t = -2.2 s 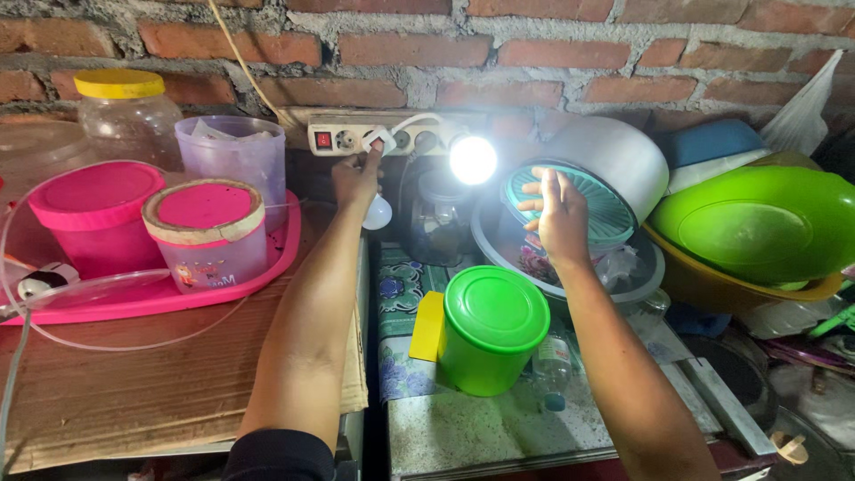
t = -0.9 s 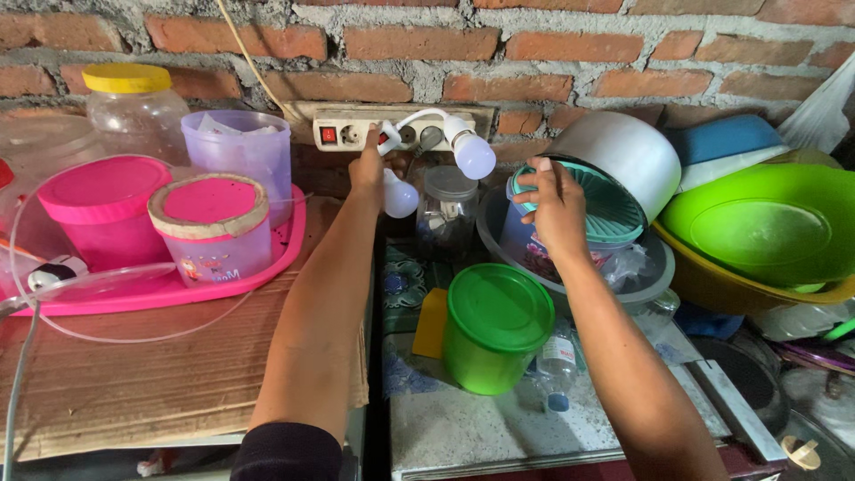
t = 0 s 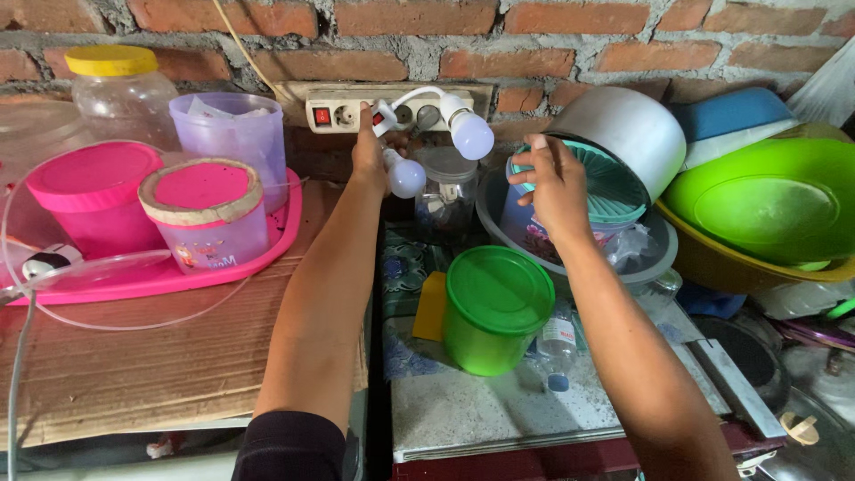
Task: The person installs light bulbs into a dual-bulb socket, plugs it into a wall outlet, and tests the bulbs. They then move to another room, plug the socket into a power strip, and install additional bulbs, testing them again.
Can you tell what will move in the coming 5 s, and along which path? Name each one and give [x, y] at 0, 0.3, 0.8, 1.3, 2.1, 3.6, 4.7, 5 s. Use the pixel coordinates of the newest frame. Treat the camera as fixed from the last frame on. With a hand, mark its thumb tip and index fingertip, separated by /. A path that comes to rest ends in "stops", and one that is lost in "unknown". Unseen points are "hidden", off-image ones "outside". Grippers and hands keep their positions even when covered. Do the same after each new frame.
white dual-bulb socket adapter with bulbs: [397, 118] [396, 116] [397, 118] [397, 118] [395, 123] [427, 125] [434, 153] [421, 156]
left hand: [361, 106]/[393, 125] [364, 104]/[391, 120] [367, 106]/[389, 118] [368, 107]/[388, 117] [367, 110]/[387, 124] [392, 95]/[408, 123] [399, 120]/[417, 146] [387, 127]/[400, 145]
right hand: [539, 140]/[525, 141] [530, 143]/[519, 145] [526, 151]/[513, 151] [496, 182]/[492, 168] [487, 186]/[487, 174] [497, 120]/[462, 142] [469, 153]/[442, 161] [452, 154]/[435, 165]

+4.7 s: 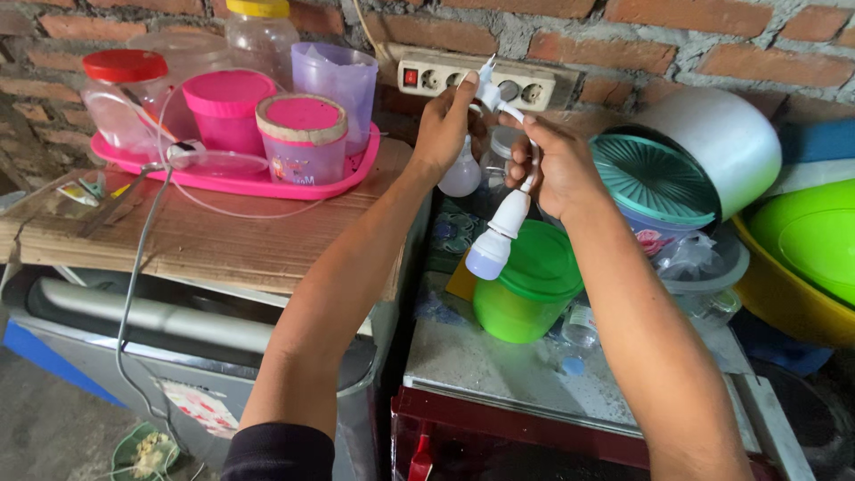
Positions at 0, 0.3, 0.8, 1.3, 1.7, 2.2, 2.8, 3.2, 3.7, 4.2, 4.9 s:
white dual-bulb socket adapter with bulbs: [497, 114] [483, 112] [436, 105] [324, 123] [130, 168] outside outside outside outside outside outside
left hand: [470, 77]/[483, 107] [457, 79]/[468, 102] [405, 79]/[418, 103] [283, 97]/[314, 116] [54, 136]/[126, 158] outside outside outside outside outside outside
right hand: [528, 117]/[503, 123] [511, 113]/[494, 123] [468, 98]/[452, 119] [352, 113]/[342, 135] [144, 151]/[168, 182] outside outside outside outside outside outside

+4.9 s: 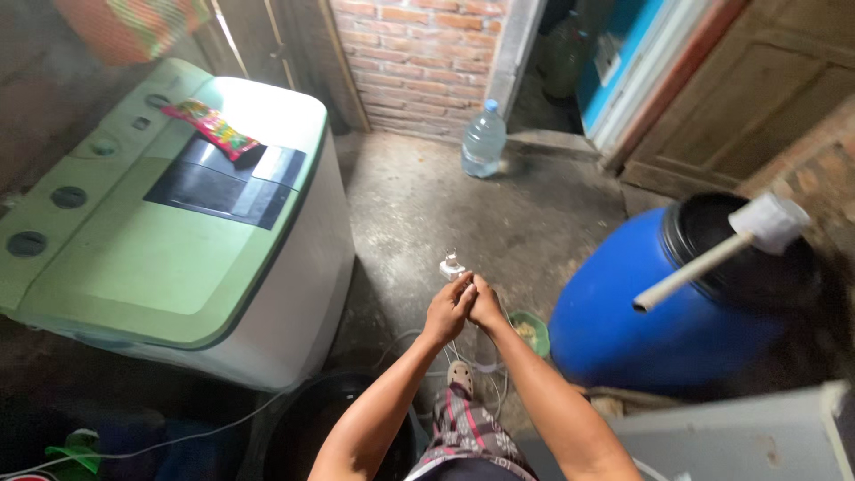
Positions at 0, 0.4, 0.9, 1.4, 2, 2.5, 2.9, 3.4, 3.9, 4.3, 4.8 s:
white dual-bulb socket adapter with bulbs: [456, 274] [454, 213] [493, 156] [504, 136] [510, 88] [520, 54] [535, 45] [595, 21] [649, 26] [688, 34] [722, 28]
left hand: [473, 290]/[469, 272] [472, 221]/[466, 211] [512, 157]/[508, 150] [521, 135]/[517, 129] [518, 85]/[519, 82] [525, 47]/[528, 44] [539, 40]/[543, 38] [600, 18]/[603, 16] [652, 23]/[657, 21] [686, 31]/[694, 29] [716, 23]/[726, 23]
right hand: [458, 291]/[463, 280] [455, 233]/[457, 225] [492, 176]/[493, 171] [503, 153]/[505, 146] [510, 103]/[514, 101] [519, 70]/[523, 75] [534, 62]/[536, 67] [590, 37]/[595, 39] [642, 44]/[647, 46] [679, 50]/[687, 52] [712, 42]/[719, 47]

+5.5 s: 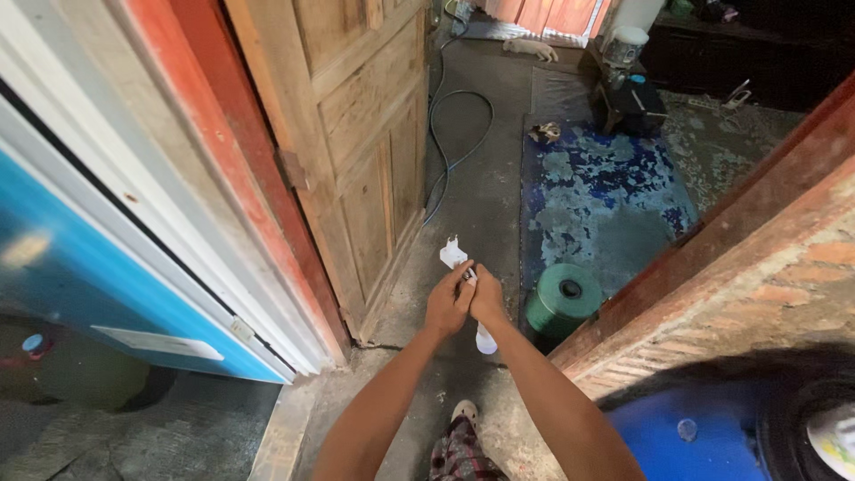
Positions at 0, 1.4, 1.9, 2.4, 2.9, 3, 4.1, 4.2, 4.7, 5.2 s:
white dual-bulb socket adapter with bulbs: [458, 261] [536, 148] [533, 111] [530, 99] [553, 71] [561, 63] [571, 23] [572, 18] [569, 5] outside
left hand: [471, 283]/[470, 263] [545, 155]/[544, 148] [537, 113]/[541, 109] [533, 104]/[536, 100] [558, 71]/[561, 66] [567, 65]/[568, 61] [574, 22]/[577, 20] [573, 18]/[577, 16] [570, 4]/[574, 2] outside
right hand: [462, 280]/[470, 276] [530, 167]/[540, 161] [528, 129]/[537, 125] [526, 114]/[534, 112] [548, 88]/[556, 86] [556, 80]/[563, 80] [567, 38]/[573, 38] [567, 32]/[573, 33] [564, 19]/[571, 20] [573, 1]/[579, 4]

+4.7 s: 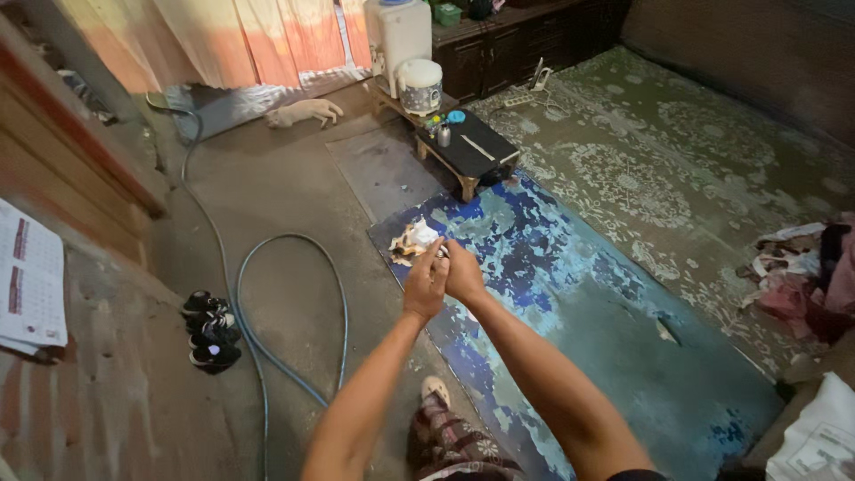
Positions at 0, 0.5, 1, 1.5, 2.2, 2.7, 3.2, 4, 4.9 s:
white dual-bulb socket adapter with bulbs: [429, 240] [401, 166] [398, 130] [380, 102] [324, 66] [319, 41] [317, 12] outside outside
left hand: [444, 260]/[440, 239] [414, 180]/[411, 165] [407, 138]/[405, 127] [384, 106]/[386, 98] [319, 63]/[325, 57] [317, 43]/[323, 41] [316, 12]/[318, 5] outside outside
right hand: [432, 261]/[442, 250] [405, 185]/[415, 182] [400, 151]/[410, 144] [383, 122]/[394, 119] [332, 88]/[340, 84] [323, 61]/[331, 57] [321, 31]/[329, 31] [364, 12]/[373, 12] [384, 1]/[392, 2]

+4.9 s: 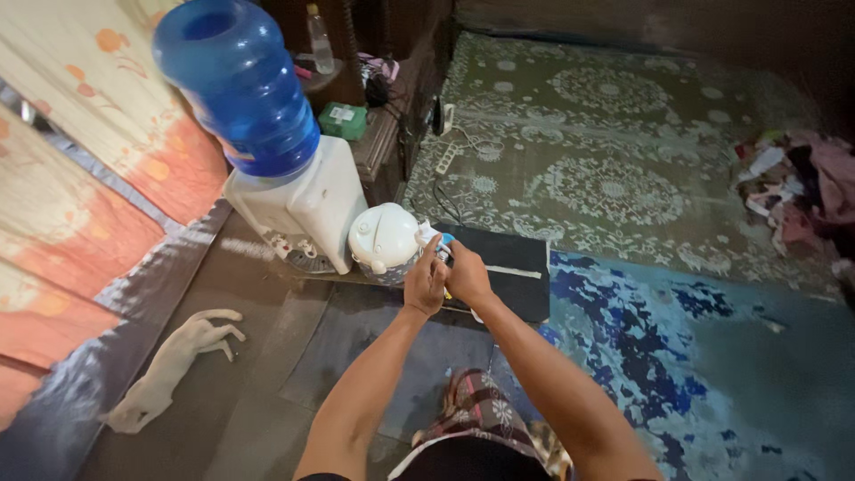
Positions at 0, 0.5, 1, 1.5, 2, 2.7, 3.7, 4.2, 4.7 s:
white dual-bulb socket adapter with bulbs: [433, 240] [422, 215] [431, 149] [432, 131] [422, 128] [433, 139] [431, 149] [428, 158] [424, 162]
left hand: [444, 264]/[436, 235] [431, 232]/[430, 210] [444, 155]/[441, 144] [444, 129]/[439, 126] [434, 127]/[431, 127] [446, 142]/[441, 141] [441, 152]/[437, 149] [436, 162]/[433, 159] [433, 167]/[428, 166]
right hand: [436, 262]/[448, 251] [426, 237]/[437, 228] [435, 167]/[441, 154] [439, 140]/[444, 136] [431, 136]/[438, 132] [461, 146]/[466, 148] [463, 190]/[464, 187] [460, 204]/[462, 202] [448, 218]/[449, 215]

